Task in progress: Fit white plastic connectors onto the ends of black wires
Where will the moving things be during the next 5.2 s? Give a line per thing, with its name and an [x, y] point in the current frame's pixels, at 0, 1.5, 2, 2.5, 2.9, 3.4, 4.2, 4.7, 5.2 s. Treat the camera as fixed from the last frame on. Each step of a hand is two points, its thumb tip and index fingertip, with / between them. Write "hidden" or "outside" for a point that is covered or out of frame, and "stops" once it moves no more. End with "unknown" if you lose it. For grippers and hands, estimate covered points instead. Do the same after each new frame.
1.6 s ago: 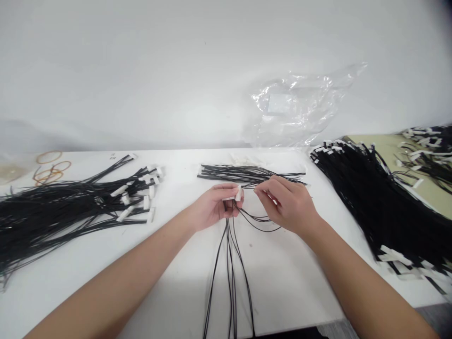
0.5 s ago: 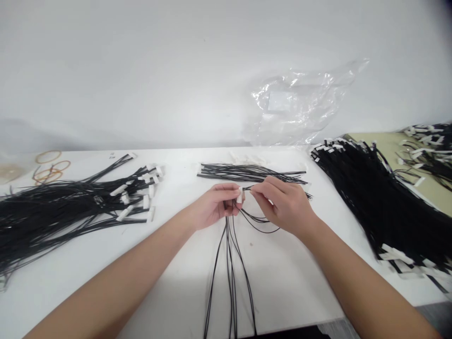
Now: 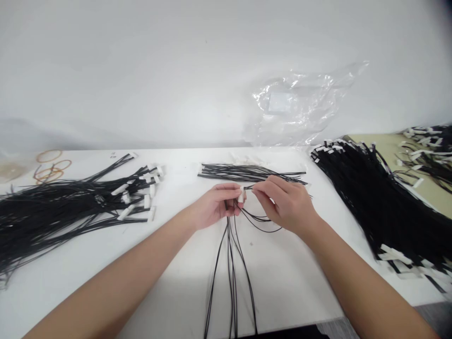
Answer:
black wire bundle with white connector: [238, 204] [236, 195] [236, 196] [239, 198] [240, 199] [241, 199] [243, 202] [243, 202] [236, 195]
left hand: [243, 192]/[241, 200] [238, 182]/[240, 189] [240, 185]/[240, 191] [244, 189]/[243, 195] [245, 191]/[244, 194] [246, 192]/[245, 194] [249, 196]/[249, 199] [249, 197]/[248, 201] [240, 185]/[241, 191]
right hand: [260, 192]/[258, 193] [347, 136]/[336, 140] [350, 141]/[346, 143] [261, 191]/[260, 197] [261, 192]/[259, 198] [261, 193]/[259, 199] [260, 193]/[261, 201] [258, 193]/[261, 200] [264, 186]/[262, 179]

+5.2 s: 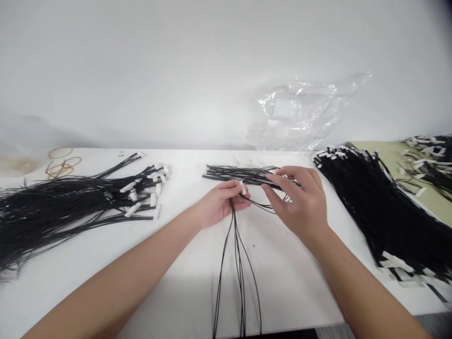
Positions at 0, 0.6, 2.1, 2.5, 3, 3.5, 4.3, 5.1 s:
black wire bundle with white connector: [241, 197] [232, 191] [235, 193] [232, 191] [234, 191] stops
left hand: [244, 187]/[245, 193] [233, 178]/[235, 179] [239, 182]/[242, 186] [236, 180]/[237, 181] [237, 181]/[239, 181] stops
right hand: [269, 188]/[267, 182] [247, 207]/[240, 209] [240, 217]/[232, 220] [237, 232]/[229, 219] [250, 207]/[241, 214] [251, 207]/[246, 214] [303, 174]/[293, 178] [284, 183]/[281, 177]

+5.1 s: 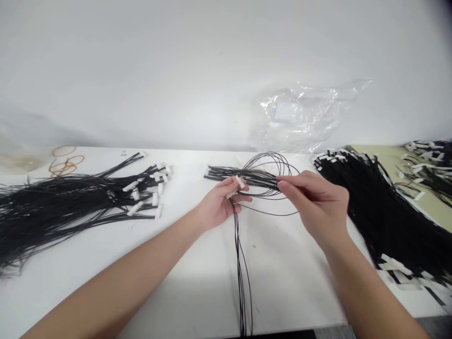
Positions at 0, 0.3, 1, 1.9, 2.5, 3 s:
black wire bundle with white connector: [239, 193] [240, 194] [242, 196] [244, 197] [245, 200] [241, 196]
left hand: [241, 182]/[243, 185] [243, 183]/[244, 189] [246, 185]/[245, 191] [249, 188]/[249, 190] [250, 191]/[250, 194] [245, 185]/[246, 189]
right hand: [286, 185]/[283, 179] [279, 187]/[278, 188] [277, 189]/[275, 192] [270, 194]/[264, 189] [263, 198]/[258, 198] [256, 209]/[248, 212]

